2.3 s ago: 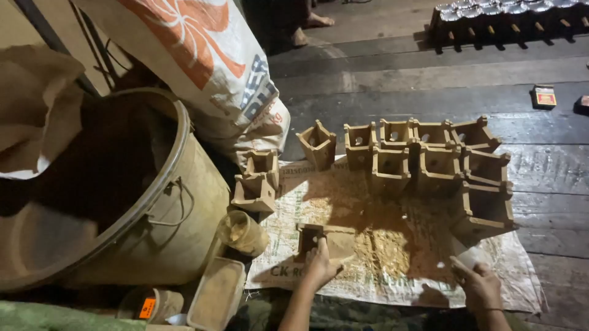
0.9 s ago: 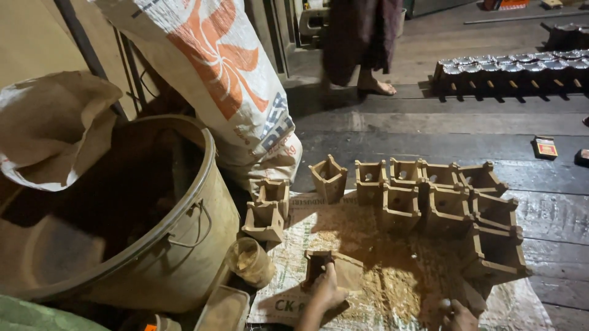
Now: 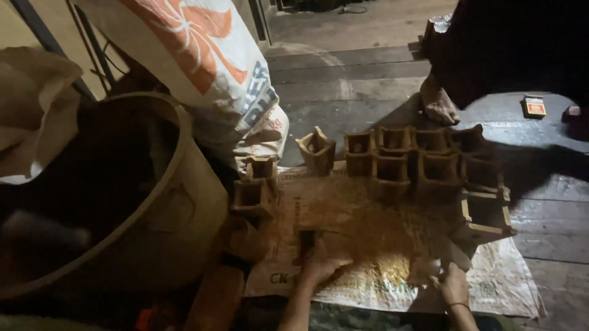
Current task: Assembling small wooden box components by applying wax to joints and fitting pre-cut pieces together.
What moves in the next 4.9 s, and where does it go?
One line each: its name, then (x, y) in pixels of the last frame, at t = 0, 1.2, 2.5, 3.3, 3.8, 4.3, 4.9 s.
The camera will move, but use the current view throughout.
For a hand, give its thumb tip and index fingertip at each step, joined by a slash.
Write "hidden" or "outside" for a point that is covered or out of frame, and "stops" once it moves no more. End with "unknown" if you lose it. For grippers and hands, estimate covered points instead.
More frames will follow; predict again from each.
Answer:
tapered wooden box with corner posts: (325, 247) (328, 249) (321, 253) (321, 253) (322, 254) (318, 250) (315, 266)
left hand: (351, 263)/(320, 228) (343, 268)/(327, 252) (327, 272)/(302, 251) (326, 272)/(309, 256) (326, 274)/(308, 254) (325, 274)/(318, 261) (320, 283)/(303, 268)
right hand: (429, 276)/(445, 270) (415, 303)/(416, 294) (414, 311)/(412, 299) stops

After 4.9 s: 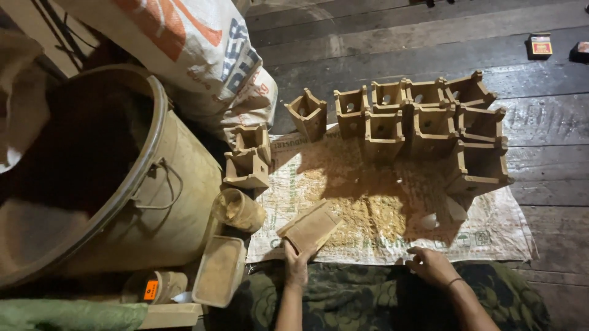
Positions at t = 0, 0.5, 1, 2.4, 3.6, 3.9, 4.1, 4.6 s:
tapered wooden box with corner posts: (310, 229) (325, 241) (328, 237) (333, 237) (333, 238) (334, 241) (334, 236) (320, 228)
left hand: (315, 245)/(298, 231) (320, 254)/(300, 240) (323, 249)/(305, 237) (325, 248)/(302, 242) (322, 242)/(303, 243) (324, 252)/(322, 238) (324, 244)/(314, 232) (305, 234)/(294, 232)
right hand: (408, 263)/(408, 253) (401, 264)/(404, 253) (377, 86)/(374, 37) (389, 259)/(388, 250) unknown

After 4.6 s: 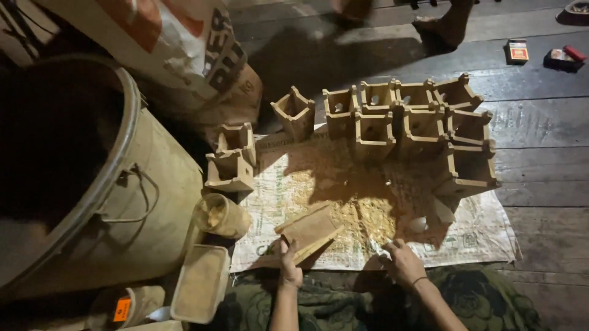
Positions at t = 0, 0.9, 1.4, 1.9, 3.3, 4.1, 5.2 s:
tapered wooden box with corner posts: (309, 233) (322, 230) (323, 228) stops
thin applicator stick: (381, 249) (360, 212) (361, 230) (350, 234) (376, 233) (353, 215) (365, 224)
left hand: (295, 239)/(282, 237) (306, 234)/(294, 229) (307, 235)/(294, 227) (310, 239)/(299, 231) (308, 238)/(301, 227) (310, 239)/(304, 228) (306, 234)/(303, 226)
right hand: (379, 258)/(382, 248) (367, 218)/(361, 213) (359, 234)/(361, 231) (347, 235)/(349, 233) (380, 238)/(375, 236) (349, 224)/(352, 216) (368, 230)/(368, 227)

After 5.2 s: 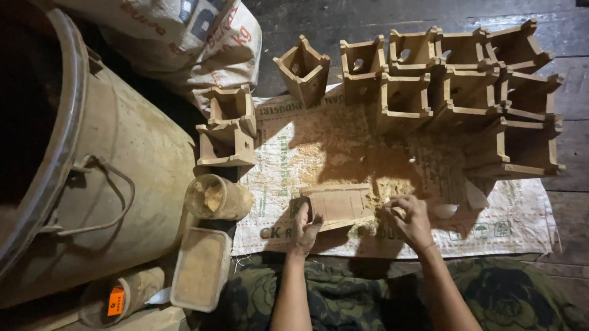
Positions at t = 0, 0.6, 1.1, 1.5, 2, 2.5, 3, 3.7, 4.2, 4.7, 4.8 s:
thin applicator stick: (384, 206) (375, 199) (375, 189) (375, 191) (376, 190) (377, 191) (378, 190) (378, 189) (379, 189) (374, 185) (376, 190)
left hand: (317, 217)/(313, 205) (318, 214)/(313, 203) (323, 209)/(325, 199) (323, 209)/(311, 197) (323, 210)/(315, 198) (322, 213)/(322, 195) (323, 214)/(321, 199) (318, 215)/(327, 210) (319, 203)/(315, 197) (319, 208)/(319, 202) (314, 209)/(319, 203)
right hand: (387, 213)/(388, 210) (365, 216)/(368, 208) (359, 218)/(370, 208) (356, 223)/(369, 210) (356, 221)/(369, 204) (356, 222)/(370, 206) (356, 221)/(371, 207) (362, 214)/(374, 201) (353, 222)/(370, 202) (365, 208)/(373, 194) (361, 218)/(375, 198)

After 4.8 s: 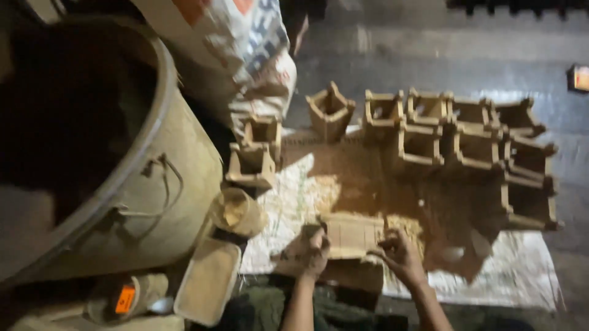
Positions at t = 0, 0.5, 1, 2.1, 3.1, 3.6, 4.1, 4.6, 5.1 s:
thin applicator stick: (386, 228) (386, 229) (390, 237) (358, 250) (390, 241) (399, 254) (398, 253) (414, 259) (392, 247)
left hand: (326, 237)/(329, 234) (324, 236)/(325, 230) (341, 270)/(321, 233) (347, 261)/(330, 226) (348, 261)/(327, 226) (348, 259)/(324, 226) (349, 259)/(324, 226) (346, 260)/(326, 230) (340, 263)/(331, 233)
right hand: (369, 252)/(383, 235) (392, 235)/(398, 233) (401, 254)/(396, 240) (353, 253)/(364, 249) (393, 245)/(395, 242) (400, 267)/(402, 250) (410, 271)/(404, 250) (418, 269)/(414, 255) (401, 263)/(391, 254)

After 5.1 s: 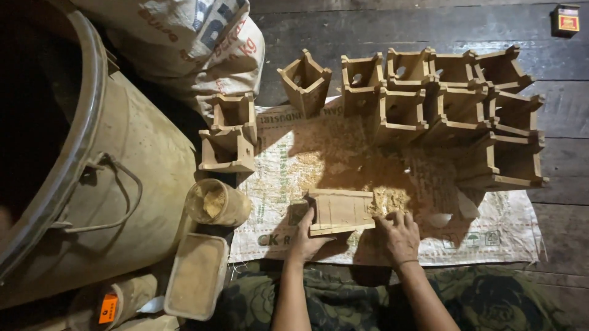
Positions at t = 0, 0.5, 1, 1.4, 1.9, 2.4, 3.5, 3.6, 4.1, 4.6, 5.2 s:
thin applicator stick: (379, 216) (363, 227) (336, 228) (330, 226) (407, 221) (378, 196) hidden hidden hidden hidden hidden
left hand: (328, 238)/(316, 209) (325, 239)/(317, 211) (323, 237)/(320, 210) (318, 237)/(320, 209) (334, 231)/(323, 206) (337, 229)/(324, 206) (320, 220)/(323, 212) (326, 227)/(315, 205) (317, 215)/(324, 204) (329, 224)/(323, 204) (332, 233)/(318, 205)
right hand: (388, 230)/(378, 222) (367, 224)/(368, 224) (335, 227)/(341, 217) (333, 222)/(339, 212) (405, 229)/(407, 222) (371, 203)/(380, 188) (318, 233)/(322, 223) (313, 246)/(317, 225) (313, 250)/(314, 230) (352, 230)/(353, 222) (392, 226)/(392, 224)

